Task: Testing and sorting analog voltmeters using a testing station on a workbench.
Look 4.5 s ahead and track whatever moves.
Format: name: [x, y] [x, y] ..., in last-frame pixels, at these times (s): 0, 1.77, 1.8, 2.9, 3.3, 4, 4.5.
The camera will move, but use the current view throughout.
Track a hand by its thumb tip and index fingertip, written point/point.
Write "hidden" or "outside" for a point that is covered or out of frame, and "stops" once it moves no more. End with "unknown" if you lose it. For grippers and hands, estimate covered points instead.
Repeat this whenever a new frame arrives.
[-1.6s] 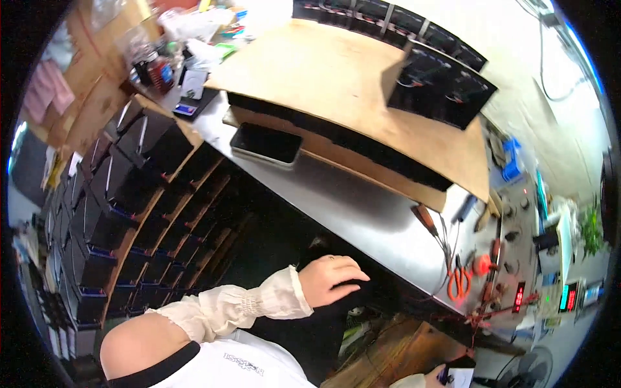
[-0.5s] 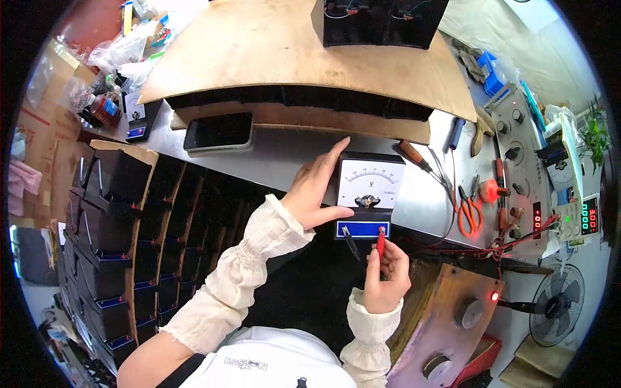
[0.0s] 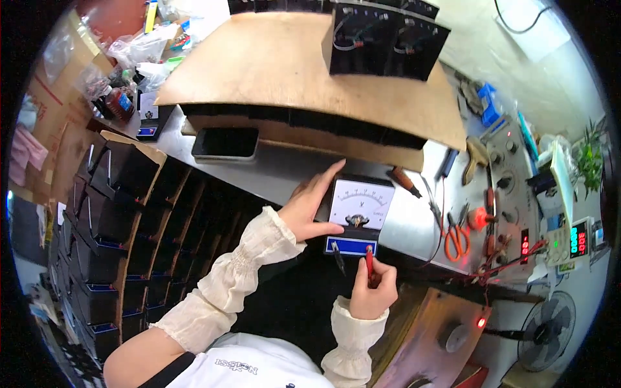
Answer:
black analog voltmeter with white dial: [357, 41] [357, 41] [357, 41] [385, 88] [364, 203] stops
red alligator clip test lead: [370, 262] [353, 286] [350, 286] [387, 299] [380, 290] [373, 261] [379, 246]
black alligator clip test lead: [339, 260] hidden hidden hidden [359, 289] [333, 242] [333, 242]
left hand: [338, 230]/[338, 162] [64, 169]/[66, 158] [63, 161]/[65, 147] [388, 124]/[354, 52] [354, 220]/[362, 162] [346, 218]/[350, 156] [344, 217]/[349, 156]
right hand: [362, 263]/[370, 263] [346, 286]/[353, 283] [342, 284]/[349, 281] [378, 293]/[386, 291] [366, 283]/[373, 285] [364, 264]/[378, 261] [373, 249]/[382, 249]

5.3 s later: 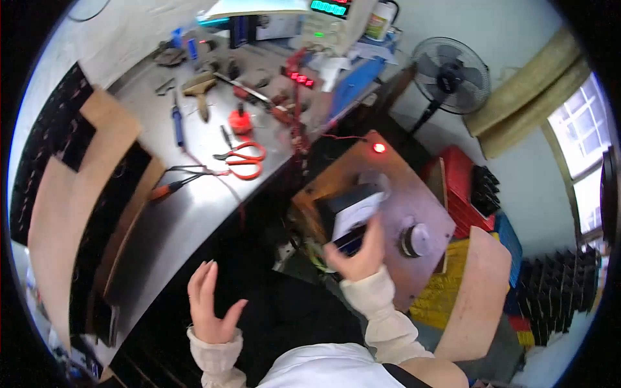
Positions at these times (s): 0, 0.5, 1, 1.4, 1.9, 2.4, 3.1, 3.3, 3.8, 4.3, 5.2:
black analog voltmeter with white dial: [351, 217] [432, 227] [434, 228] [442, 227] [185, 258] [180, 255] [190, 272] [339, 229] [435, 238] [434, 236] [397, 171]
left hand: [238, 303]/[211, 267] [260, 302]/[256, 274] [269, 306]/[267, 278] [256, 302]/[249, 279] [189, 282]/[134, 260] [178, 280]/[132, 250] [203, 296]/[152, 269] [249, 308]/[221, 275] [284, 306]/[286, 279] [291, 318]/[294, 291] [268, 322]/[264, 295]
right hand: [327, 250]/[374, 216] [412, 238]/[449, 237] [414, 237]/[450, 237] [417, 235]/[448, 228] [199, 294]/[190, 240] [217, 286]/[208, 246] [206, 299]/[209, 242] [317, 261]/[362, 227] [413, 241]/[451, 247] [412, 238]/[449, 249] [378, 185]/[414, 182]

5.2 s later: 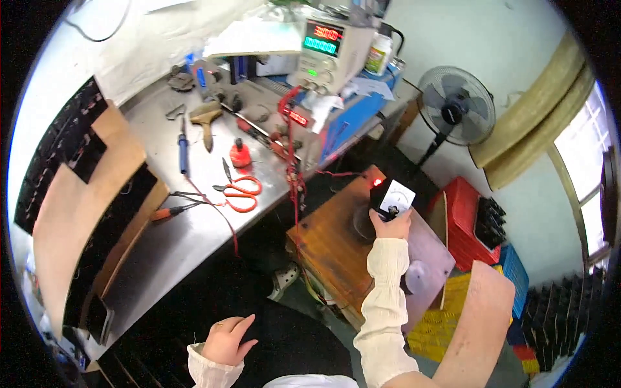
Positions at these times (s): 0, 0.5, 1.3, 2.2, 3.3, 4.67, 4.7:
black analog voltmeter with white dial: [392, 200] [416, 197] [173, 267] [165, 273] [199, 272] [164, 269] [164, 269]
left hand: [253, 344]/[250, 318] [227, 334]/[214, 313] [177, 291]/[128, 256] [173, 292]/[125, 256] [198, 299]/[153, 268] [171, 287]/[126, 254] [170, 287]/[126, 254]
right hand: [371, 214]/[409, 211] [377, 206]/[407, 200] [212, 299]/[213, 278] [205, 301]/[209, 290] [205, 312]/[212, 256] [207, 296]/[204, 269] [208, 298]/[206, 272]

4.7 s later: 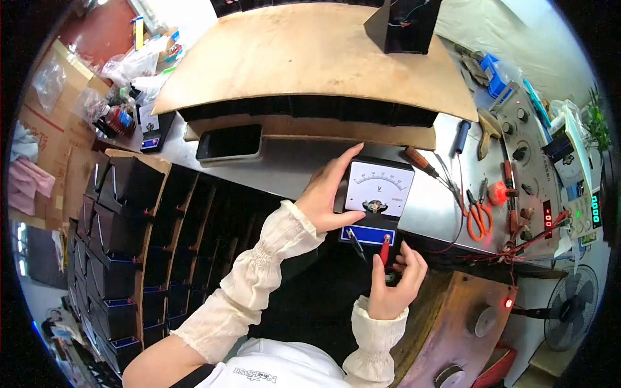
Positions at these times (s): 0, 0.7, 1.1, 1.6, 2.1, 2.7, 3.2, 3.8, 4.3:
black analog voltmeter with white dial: [376, 199] [375, 201] [382, 200] [328, 212] [46, 176] [83, 195] [64, 208] hidden hidden
black analog voltmeter with white dial: [405, 25] [405, 25] [405, 25] [405, 25] [405, 25] [405, 25] [405, 25] [435, 67] [389, 190]
red alligator clip test lead: [385, 251] [385, 251] [392, 250] [366, 269] [364, 243] [371, 256] [378, 267] [406, 305] [390, 281]
black alligator clip test lead: [356, 245] [356, 245] [356, 245] [334, 278] hidden hidden [368, 262] [402, 300] [381, 272]
left hand: [360, 216]/[357, 147] [357, 217]/[356, 147] [364, 215]/[365, 147] [328, 227]/[304, 180] [55, 184]/[34, 163] [84, 209]/[82, 197] [315, 23]/outside [433, 79]/[425, 32] [376, 204]/[379, 140]
right hand: [377, 258]/[404, 242] [378, 258]/[387, 252] [382, 251]/[393, 251] [350, 264]/[356, 261] [355, 247]/[366, 243] [385, 275]/[395, 273] [365, 263]/[376, 261] [397, 297]/[404, 296] [375, 271]/[387, 274]

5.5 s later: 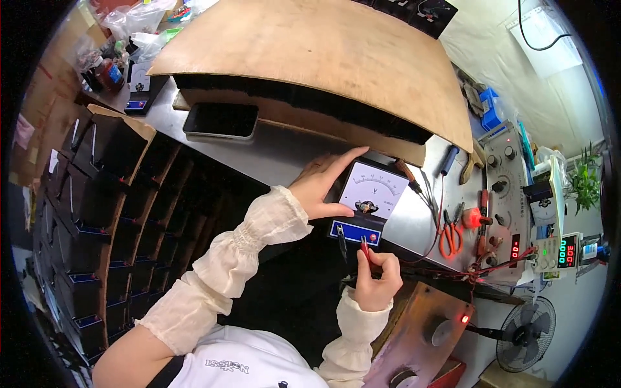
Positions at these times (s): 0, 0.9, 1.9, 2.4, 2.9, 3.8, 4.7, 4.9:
black analog voltmeter with white dial: [369, 201] [357, 225] [413, 379] [412, 379] [442, 349] [418, 271] [362, 194] [363, 197]
red alligator clip test lead: [366, 249] hidden hidden hidden hidden hidden [361, 238] [366, 240]
left hand: [349, 214]/[361, 148] [348, 249]/[371, 197] [330, 322]/[355, 313] [323, 316]/[349, 306] [318, 302]/[343, 288] [337, 244]/[351, 212] [341, 203]/[359, 139] [344, 209]/[356, 142]
right hand: [361, 253]/[369, 258] [325, 249]/[397, 240] [406, 368]/outside [405, 369]/outside [431, 342]/[444, 367] [393, 274]/[443, 285] [349, 244]/[387, 226] [357, 243]/[387, 228]

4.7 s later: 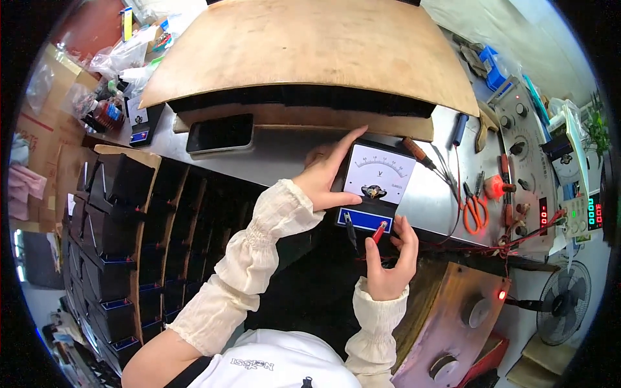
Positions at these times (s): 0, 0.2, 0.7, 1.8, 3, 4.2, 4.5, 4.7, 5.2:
black analog voltmeter with white dial: [375, 186] [377, 190] [369, 199] [466, 334] [468, 334] [380, 192] [377, 191] stops
red alligator clip test lead: [378, 234] [384, 235] [370, 250] hidden hidden [389, 242] [386, 239] [391, 238] [416, 253]
left hand: [354, 200]/[359, 129] [357, 206]/[356, 133] [370, 230]/[348, 183] [450, 322]/[482, 325] [462, 329]/[485, 322] [361, 207]/[363, 139] [360, 211]/[356, 135] [362, 212]/[355, 131] [363, 208]/[350, 137]
right hand: [368, 241]/[405, 217] [376, 240]/[405, 219] [380, 241]/[382, 238] [413, 334]/[415, 334] [433, 341]/[445, 334] [399, 248]/[406, 236] [378, 247]/[391, 240] [385, 246]/[395, 241] [402, 252]/[407, 253]

